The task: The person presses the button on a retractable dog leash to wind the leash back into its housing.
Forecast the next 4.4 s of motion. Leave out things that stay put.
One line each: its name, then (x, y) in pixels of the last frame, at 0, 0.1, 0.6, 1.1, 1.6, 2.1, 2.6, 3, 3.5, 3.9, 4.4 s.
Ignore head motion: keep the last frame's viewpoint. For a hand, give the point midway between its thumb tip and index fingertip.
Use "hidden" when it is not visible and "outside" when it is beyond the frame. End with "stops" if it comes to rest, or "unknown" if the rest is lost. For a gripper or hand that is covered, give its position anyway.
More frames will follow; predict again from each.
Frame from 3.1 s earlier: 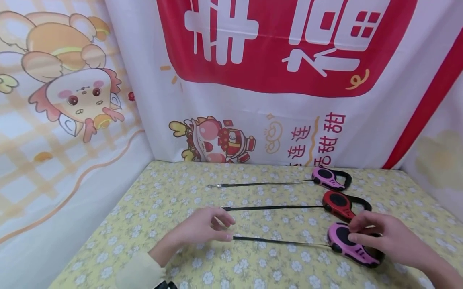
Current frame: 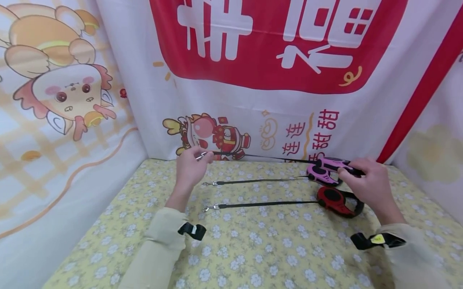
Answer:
pink retractable dog leash: (337, 165) (334, 166) (333, 167) (335, 161) (336, 161) (340, 155) (337, 156) (337, 156) (334, 156) stops

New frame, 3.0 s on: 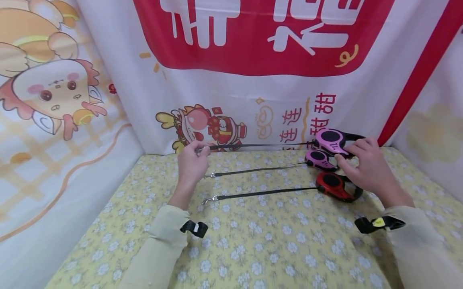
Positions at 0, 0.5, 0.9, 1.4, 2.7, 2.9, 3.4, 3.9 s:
pink retractable dog leash: (333, 141) (331, 141) (330, 142) (329, 142) (324, 146) stops
right hand: (336, 156) (333, 156) (333, 155) (332, 156) (328, 159) stops

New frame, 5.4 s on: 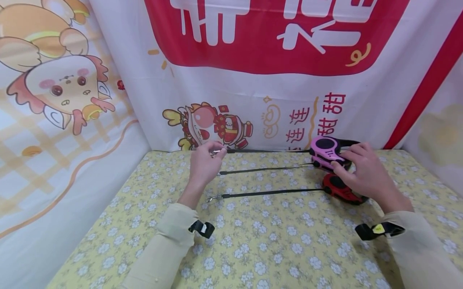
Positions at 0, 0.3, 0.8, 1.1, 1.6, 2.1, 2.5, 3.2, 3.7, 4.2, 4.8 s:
pink retractable dog leash: (328, 149) (326, 150) (324, 151) (323, 152) (321, 155) (320, 155) (319, 155) (316, 156) (316, 158) (314, 160) (311, 162)
left hand: (223, 149) (224, 150) (225, 150) (226, 151) (227, 153) (227, 153) (228, 154) (229, 154) (229, 155) stops
right hand: (332, 162) (330, 163) (329, 164) (328, 165) (325, 167) (325, 167) (324, 167) (321, 168) (319, 169) (318, 171) (315, 171)

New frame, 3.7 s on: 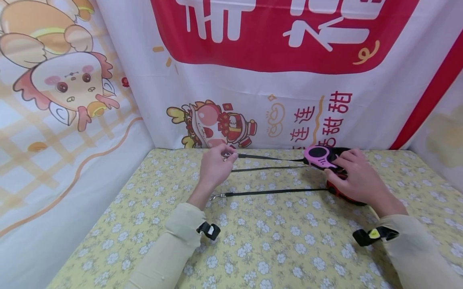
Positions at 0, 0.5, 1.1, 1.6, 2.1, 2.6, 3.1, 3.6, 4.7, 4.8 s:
pink retractable dog leash: (321, 157) (319, 160) (316, 161) (316, 161) (315, 161) (315, 162) (312, 164) (312, 164) (315, 161) (314, 159)
left hand: (233, 154) (234, 155) (236, 156) (235, 156) (236, 157) (237, 158) (240, 160) (240, 161) (241, 159) (244, 160)
right hand: (324, 169) (323, 171) (320, 171) (319, 171) (319, 172) (318, 172) (316, 174) (315, 175) (317, 171) (317, 170)

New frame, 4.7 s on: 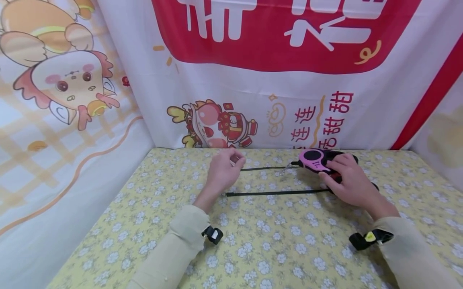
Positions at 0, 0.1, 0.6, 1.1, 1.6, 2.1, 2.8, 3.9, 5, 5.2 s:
pink retractable dog leash: (316, 161) (315, 159) (326, 155) (352, 185) (366, 221) (367, 226) (363, 223) stops
red retractable dog leash: (336, 177) (336, 177) (336, 177) (336, 177) (336, 177) (336, 177) (336, 177) (336, 178) (325, 142) (331, 140)
left hand: (242, 159) (244, 160) (267, 164) (297, 190) (318, 212) (304, 209) (239, 191) (224, 178) (213, 142) (215, 142)
right hand: (318, 171) (318, 170) (330, 171) (361, 201) (377, 236) (376, 229) (350, 196) (348, 189) (340, 157) (344, 156)

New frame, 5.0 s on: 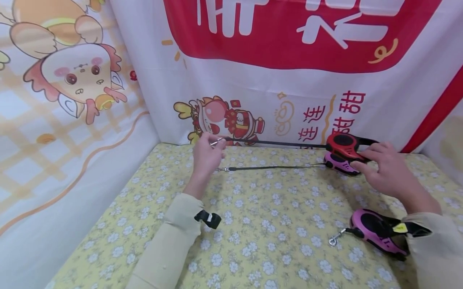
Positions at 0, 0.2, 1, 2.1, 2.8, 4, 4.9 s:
red retractable dog leash: (346, 146) (351, 144) (346, 142) (337, 145) (332, 149) (322, 155) (319, 158)
left hand: (220, 140) (222, 140) (224, 138) (224, 138) (225, 140) (228, 144) (229, 145)
right hand: (350, 158) (354, 158) (351, 158) (342, 159) (336, 162) (326, 168) (322, 169)

